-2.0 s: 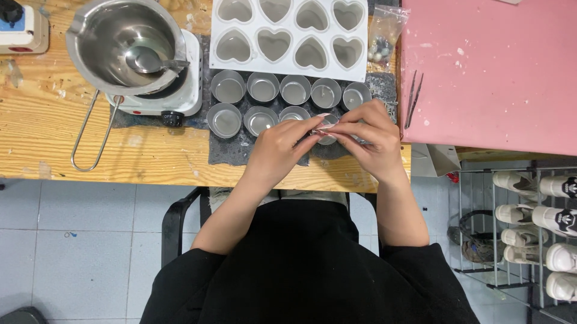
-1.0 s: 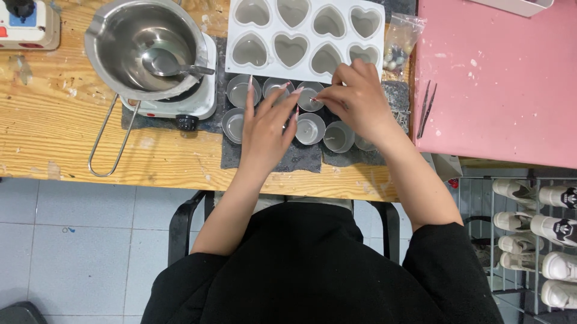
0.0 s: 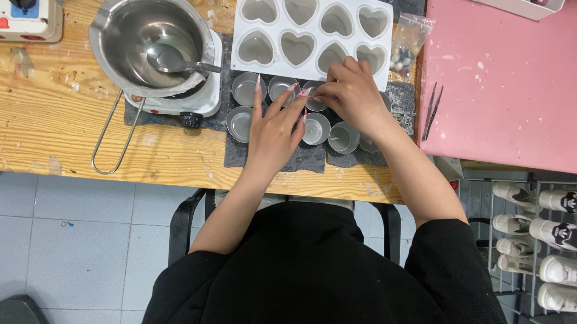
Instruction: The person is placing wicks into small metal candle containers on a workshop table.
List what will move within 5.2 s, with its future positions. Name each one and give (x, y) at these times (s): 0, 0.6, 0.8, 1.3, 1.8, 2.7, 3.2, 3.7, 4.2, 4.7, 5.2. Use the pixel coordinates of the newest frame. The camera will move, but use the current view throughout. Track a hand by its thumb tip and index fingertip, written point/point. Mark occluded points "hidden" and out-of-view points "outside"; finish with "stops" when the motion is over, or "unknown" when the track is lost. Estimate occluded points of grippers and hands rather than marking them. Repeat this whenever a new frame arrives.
candle wick with metal base: hidden hidden hidden hidden hidden (386, 146) (383, 165) (353, 160) (316, 162) (310, 147) (298, 144)
left hand: (303, 118)/(305, 95) (303, 119)/(306, 95) (303, 119)/(306, 95) (307, 119)/(308, 89) (378, 174)/(381, 158) (380, 179)/(373, 159) (386, 172)/(371, 168) (346, 160)/(337, 155) (310, 150)/(308, 157) (305, 150)/(298, 150) (290, 141)/(297, 149)
right hand: (320, 102)/(318, 97) (319, 102)/(318, 97) (320, 103)/(318, 97) (344, 98)/(340, 90) (411, 133)/(416, 120) (386, 152)/(394, 144) (389, 173)/(397, 163) (354, 167)/(367, 156) (323, 176)/(325, 166) (313, 149)/(315, 147) (303, 155)/(312, 141)

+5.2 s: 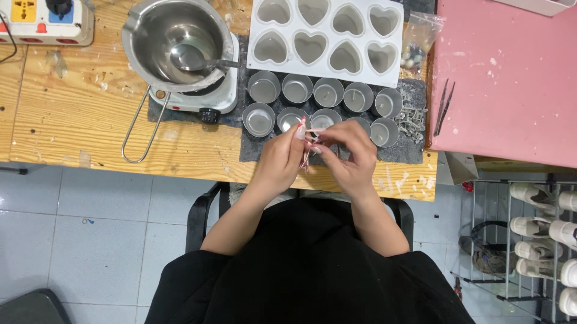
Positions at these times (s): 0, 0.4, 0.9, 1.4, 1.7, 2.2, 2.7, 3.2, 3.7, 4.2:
candle wick with metal base: (310, 135) (310, 133) (307, 130) (297, 119) (291, 118) (289, 119) (290, 120) (291, 118) stops
left hand: (303, 132)/(309, 140) (304, 134)/(306, 142) (299, 127)/(305, 140) (290, 138)/(281, 113) (295, 143)/(283, 106) (294, 142)/(284, 104) (295, 140)/(284, 103) (295, 139)/(284, 102) (295, 139)/(284, 103) (300, 140)/(290, 104)
right hand: (315, 145)/(324, 131) (318, 142)/(323, 133) (317, 135)/(321, 131) (309, 124)/(310, 117) (297, 123)/(298, 116) (291, 122)/(293, 116) (295, 123)/(295, 117) (295, 121)/(296, 115) (296, 122)/(297, 117) (335, 112)/(329, 111)

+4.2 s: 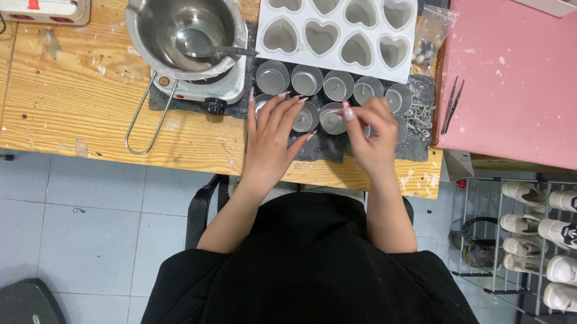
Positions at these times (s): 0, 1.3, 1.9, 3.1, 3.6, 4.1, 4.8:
candle wick with metal base: hidden (420, 122) (414, 146) (410, 149) (406, 146) (405, 139) (402, 149)
left hand: (308, 138)/(300, 101) (405, 162)/(405, 144) (418, 142)/(406, 140) (415, 146)/(402, 145) (421, 157)/(402, 144) (408, 143)/(395, 141) (408, 151)/(398, 143)
right hand: (345, 111)/(340, 110) (425, 131)/(436, 124) (415, 152)/(408, 148) (406, 156)/(415, 152) (410, 144)/(417, 145) (410, 139)/(412, 139) (415, 152)/(414, 151)

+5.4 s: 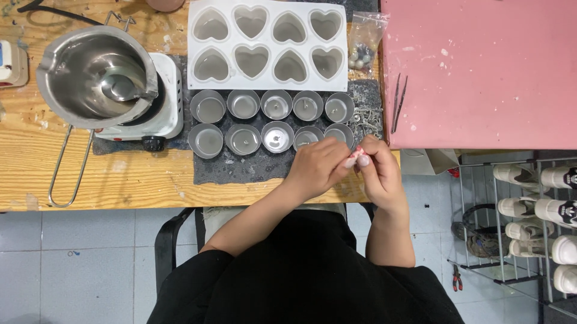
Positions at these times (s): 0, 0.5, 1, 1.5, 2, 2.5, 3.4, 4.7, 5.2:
candle wick with metal base: (355, 156) (354, 158) (368, 140) (364, 140) (364, 140) (364, 140) (364, 140) hidden hidden
candle wick with metal base: hidden hidden hidden hidden hidden hidden (370, 108) (353, 149) (332, 155)
left hand: (353, 162)/(344, 158) (351, 151)/(349, 171) (371, 176)/(369, 166) (370, 172)/(368, 148) (369, 174)/(369, 150) (366, 176)/(368, 154) (366, 175)/(367, 158) (349, 144)/(347, 141) (326, 149)/(325, 153)
right hand: (359, 156)/(358, 156) (359, 159)/(359, 160) (375, 138)/(383, 140) (370, 117)/(377, 104) (382, 110)/(386, 105) (386, 117)/(386, 109) (374, 114)/(376, 107) (358, 148)/(364, 152) (336, 155)/(344, 155)

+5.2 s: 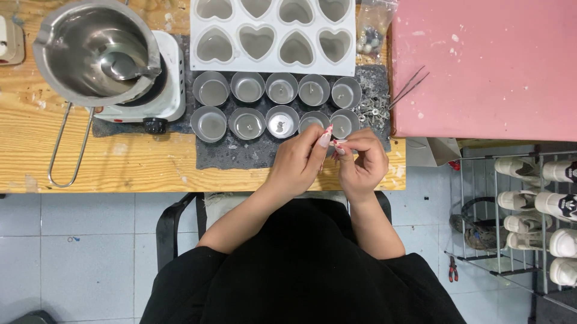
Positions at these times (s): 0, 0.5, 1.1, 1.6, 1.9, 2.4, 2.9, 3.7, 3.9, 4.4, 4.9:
candle wick with metal base: (332, 144) (313, 152) (299, 159) (285, 153) (279, 151) (272, 146) (264, 139) (231, 138) (228, 140) (226, 137) (222, 136)
left hand: (326, 138)/(324, 142) (308, 153)/(303, 149) (292, 154)/(293, 155) (275, 146)/(285, 154) (271, 145)/(280, 153) (263, 144)/(275, 149) (255, 148)/(257, 132) (234, 152)/(223, 135) (231, 149)/(223, 136) (231, 146)/(225, 136) (230, 147)/(219, 131)
right hand: (336, 144)/(344, 145) (316, 157)/(312, 155) (303, 158)/(308, 152) (290, 158)/(295, 148) (283, 158)/(289, 148) (281, 151)/(281, 143) (270, 141)/(268, 133) (236, 141)/(231, 134) (234, 141)/(229, 134) (230, 138)/(223, 132) (229, 137)/(221, 130)

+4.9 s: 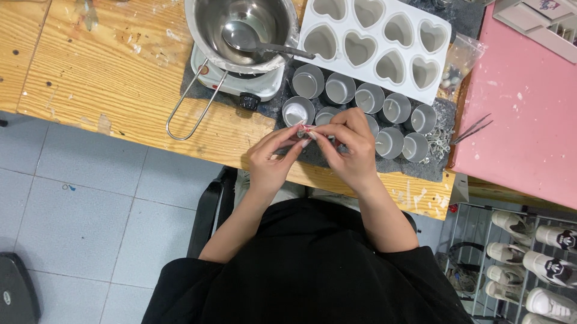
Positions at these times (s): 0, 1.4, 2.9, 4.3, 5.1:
candle wick with metal base: (303, 131) (296, 111) (296, 112) (289, 109) (289, 109)
metal tweezers: (472, 130) (472, 130) (472, 130) (472, 130) (492, 144)
left hand: (300, 143)/(297, 125) (301, 141)/(283, 115) (301, 140)/(283, 114) (412, 186)/(421, 166) (415, 188)/(416, 171)
right hand: (314, 134)/(314, 127) (301, 117)/(304, 112) (301, 118)/(303, 113) (448, 143)/(459, 132) (429, 132)/(442, 120)

